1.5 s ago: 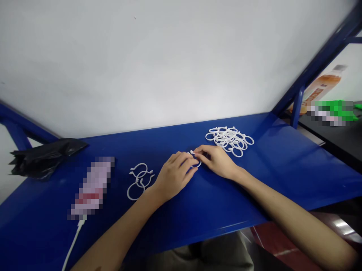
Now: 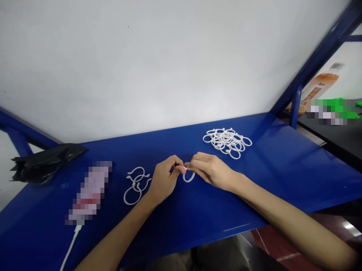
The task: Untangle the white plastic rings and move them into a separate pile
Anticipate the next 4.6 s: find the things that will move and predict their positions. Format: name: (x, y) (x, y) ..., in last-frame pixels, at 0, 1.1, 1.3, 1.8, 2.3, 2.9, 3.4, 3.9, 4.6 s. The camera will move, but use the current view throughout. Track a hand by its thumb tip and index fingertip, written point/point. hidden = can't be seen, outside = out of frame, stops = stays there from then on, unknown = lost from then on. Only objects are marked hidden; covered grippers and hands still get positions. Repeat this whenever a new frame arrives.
white plastic ring: (188, 174) (233, 138) (230, 136) hidden hidden hidden hidden hidden hidden
white plastic ring: (141, 183) (138, 181) (149, 177) (180, 166) (189, 168) (191, 163) (191, 173) (191, 176) (216, 146)
white plastic ring: (132, 196) (132, 196) (141, 187) (147, 184) (147, 184) (147, 184) (147, 184) (147, 184) (170, 176)
left hand: (185, 162)/(182, 170) (171, 162)/(164, 157) (182, 168)/(180, 160) (185, 169)/(193, 160) (190, 167)/(190, 165) (186, 164)/(187, 164) (186, 164)/(185, 164) (185, 165)/(186, 165) (184, 168)/(180, 157)
right hand: (191, 169)/(186, 171) (230, 138)/(230, 137) (228, 133)/(228, 132) (194, 162)/(190, 155) (191, 168)/(189, 168) (190, 169)/(188, 163) (192, 166)/(187, 168) (193, 171)/(188, 172) (214, 143)/(213, 144)

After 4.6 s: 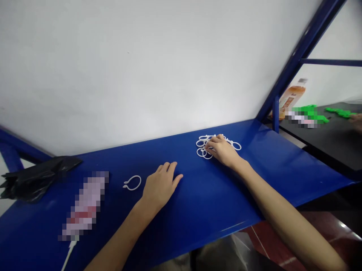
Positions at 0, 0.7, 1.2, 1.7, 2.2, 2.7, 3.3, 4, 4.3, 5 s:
white plastic ring: (166, 182) (186, 173) (188, 173) (186, 174) (195, 159) (208, 146) (209, 145) hidden hidden hidden
white plastic ring: (134, 183) (134, 183) (134, 183) (134, 183) (134, 183) (152, 171) (173, 172) (178, 173) (182, 175) (188, 181)
left hand: (179, 174)/(176, 163) (181, 176)/(185, 167) (180, 171)/(186, 164) (175, 166)/(182, 168) (175, 164)/(168, 157) (179, 173)/(176, 165) (181, 176)/(175, 161) (183, 177)/(181, 162) (190, 179)/(187, 165) (184, 173)/(183, 175)
right hand: (206, 149)/(206, 150) (198, 155)/(196, 153) (188, 168)/(187, 171) (186, 169)/(185, 172) (194, 154)/(191, 155) (206, 143)/(205, 144) (206, 142)/(209, 144) (201, 145)/(202, 147) (186, 171)/(188, 174) (186, 177)/(184, 179)

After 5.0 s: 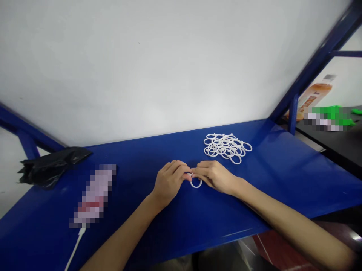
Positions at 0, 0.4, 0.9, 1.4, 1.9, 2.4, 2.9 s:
white plastic ring: (196, 181) (201, 161) (233, 139) hidden hidden hidden hidden
left hand: (191, 172)/(190, 174) (191, 170)/(189, 159) stops
right hand: (194, 176)/(191, 178) (201, 156)/(197, 156) (229, 135)/(229, 134) (222, 139)/(223, 133) (221, 139)/(220, 132) (217, 143)/(221, 132) (211, 147)/(218, 133)

